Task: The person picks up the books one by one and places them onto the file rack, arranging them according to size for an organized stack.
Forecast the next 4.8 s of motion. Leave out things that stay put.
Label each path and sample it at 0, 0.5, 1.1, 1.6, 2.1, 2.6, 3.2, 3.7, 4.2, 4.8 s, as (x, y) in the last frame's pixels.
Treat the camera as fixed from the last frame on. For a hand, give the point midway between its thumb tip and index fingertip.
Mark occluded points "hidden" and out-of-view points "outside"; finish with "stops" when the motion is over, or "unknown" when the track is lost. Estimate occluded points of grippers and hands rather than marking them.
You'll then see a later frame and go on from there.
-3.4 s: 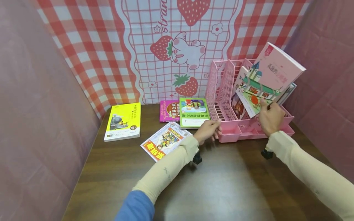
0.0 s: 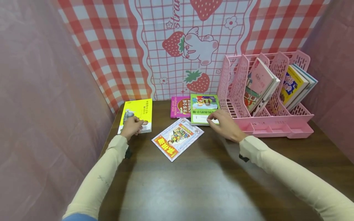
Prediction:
yellow book with gray illustration: (137, 115) (137, 115) (138, 116) (139, 117) (140, 116) (141, 108) (154, 109) (164, 109) (173, 112) (180, 119)
left hand: (146, 122) (125, 126) (132, 128) (134, 131) (134, 129) (136, 125) (147, 126) (157, 126) (164, 128) (168, 131)
right hand: (211, 120) (210, 127) (209, 128) (211, 128) (210, 132) (209, 131) (205, 131) (200, 130) (197, 124) (191, 122)

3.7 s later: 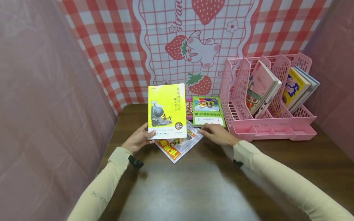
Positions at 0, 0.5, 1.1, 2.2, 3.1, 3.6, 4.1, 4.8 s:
yellow book with gray illustration: (167, 111) (176, 113) (182, 120) (201, 105) (220, 96) (233, 89) (248, 83) (267, 77)
left hand: (159, 128) (167, 129) (170, 132) (175, 136) (182, 131) (186, 130) (193, 132) (212, 131)
right hand: (202, 132) (199, 126) (193, 124) (209, 113) (223, 109) (235, 104) (247, 100) (264, 95)

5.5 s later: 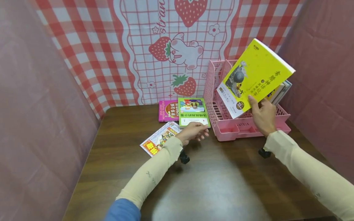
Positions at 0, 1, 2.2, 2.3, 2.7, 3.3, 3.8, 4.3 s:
yellow book with gray illustration: (254, 79) (251, 85) (226, 89) stops
left hand: (211, 129) (224, 123) (223, 123) (223, 123) (224, 124) (210, 127) (182, 121) (162, 133)
right hand: (252, 95) (250, 99) (227, 102) (227, 103) (227, 105) (228, 108) (214, 113) (203, 120)

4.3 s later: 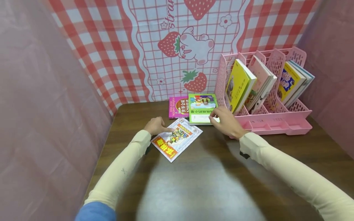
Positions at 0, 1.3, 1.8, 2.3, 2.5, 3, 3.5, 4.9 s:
white book with orange title banner: (176, 139) (175, 142) (177, 145) (183, 134) (187, 128) (194, 111) (207, 96) (239, 86)
left hand: (172, 130) (163, 134) (169, 128) (167, 133) (167, 132) (177, 131) (195, 130) (236, 121)
right hand: (213, 118) (204, 126) (198, 136) (207, 130) (212, 127) (218, 123) (228, 111) (258, 105)

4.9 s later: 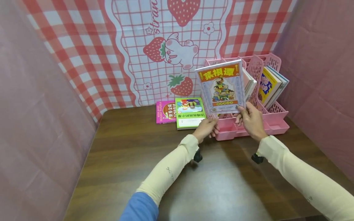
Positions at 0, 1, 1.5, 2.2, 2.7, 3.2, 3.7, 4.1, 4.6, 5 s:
white book with orange title banner: (222, 89) (280, 68) (302, 68) (268, 80) (265, 86) (267, 84) (267, 87) stops
left hand: (222, 123) (220, 123) (220, 123) (219, 123) (219, 122) (218, 123) (219, 123) (208, 122) (182, 125) (183, 127)
right hand: (240, 107) (282, 96) (298, 96) (277, 99) (271, 100) (271, 102) (272, 104) (262, 103) (232, 109) (222, 114)

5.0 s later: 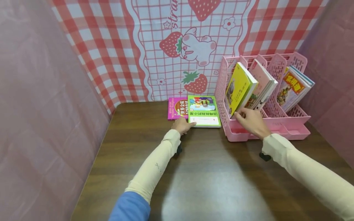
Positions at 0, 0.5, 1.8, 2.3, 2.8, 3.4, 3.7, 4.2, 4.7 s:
green cartoon book: (204, 111) (199, 111) (189, 117) (196, 130) (198, 145) (203, 146) (206, 136) (215, 108) (233, 91)
left hand: (195, 126) (187, 118) (169, 117) (174, 120) (180, 125) (187, 122) (183, 117) (191, 122) (215, 126)
right hand: (238, 115) (237, 117) (234, 116) (223, 116) (219, 135) (223, 145) (228, 138) (237, 121) (252, 110)

